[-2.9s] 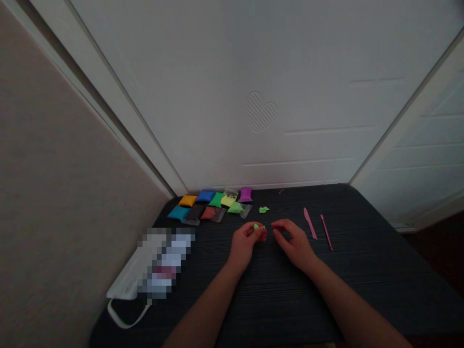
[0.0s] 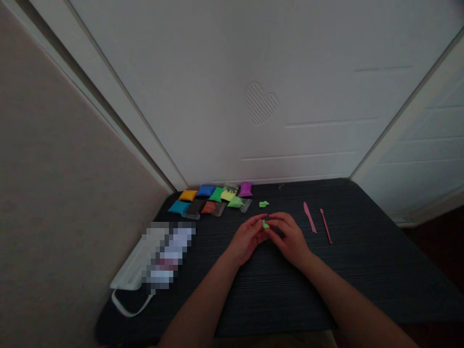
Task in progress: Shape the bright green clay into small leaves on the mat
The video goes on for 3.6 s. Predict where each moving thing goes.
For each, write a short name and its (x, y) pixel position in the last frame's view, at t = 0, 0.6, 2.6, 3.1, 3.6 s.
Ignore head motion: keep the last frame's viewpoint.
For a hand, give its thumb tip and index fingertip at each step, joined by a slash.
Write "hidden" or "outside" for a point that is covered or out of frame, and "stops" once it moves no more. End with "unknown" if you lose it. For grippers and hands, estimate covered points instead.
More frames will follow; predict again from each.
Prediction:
bright green clay piece: (266, 225) (266, 226) hidden (271, 266) (275, 280)
right hand: (270, 231)/(266, 224) (269, 232)/(264, 224) (250, 277)/(246, 222) unknown

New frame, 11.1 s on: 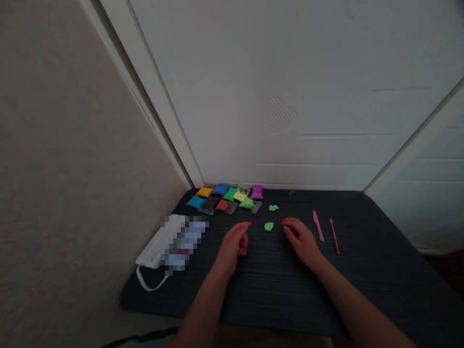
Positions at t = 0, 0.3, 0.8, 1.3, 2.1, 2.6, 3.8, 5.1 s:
bright green clay piece: hidden (275, 236) (286, 231) (287, 235) (288, 238) (290, 236) stops
left hand: (246, 225)/(250, 223) (269, 214)/(280, 213) (280, 225)/(282, 217) (289, 237)/(294, 235) (293, 241)/(297, 239) (290, 240)/(292, 234) stops
right hand: (287, 229)/(282, 225) (284, 237)/(281, 229) (286, 236)/(283, 229) (290, 241)/(285, 233) stops

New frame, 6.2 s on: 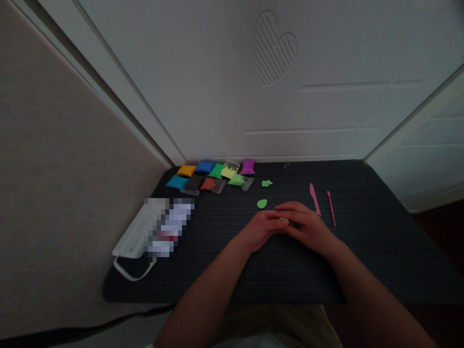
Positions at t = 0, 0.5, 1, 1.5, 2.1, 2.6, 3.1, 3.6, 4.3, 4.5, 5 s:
bright green clay piece: (283, 219) (287, 221) (281, 208) (284, 211) (284, 211) (286, 212) (286, 213) (284, 211) (282, 206) stops
left hand: (288, 224)/(292, 221) (286, 219)/(290, 217) (280, 211)/(281, 204) (283, 214)/(279, 211) (280, 210)/(278, 208) stops
right hand: (283, 227)/(273, 216) (283, 225)/(274, 214) (287, 216)/(281, 202) (287, 216)/(282, 212) (286, 217)/(280, 209) (286, 216)/(281, 211) (285, 216)/(280, 212) (284, 216)/(280, 210) (287, 210)/(284, 208) (286, 211)/(283, 207) (285, 212)/(282, 205)

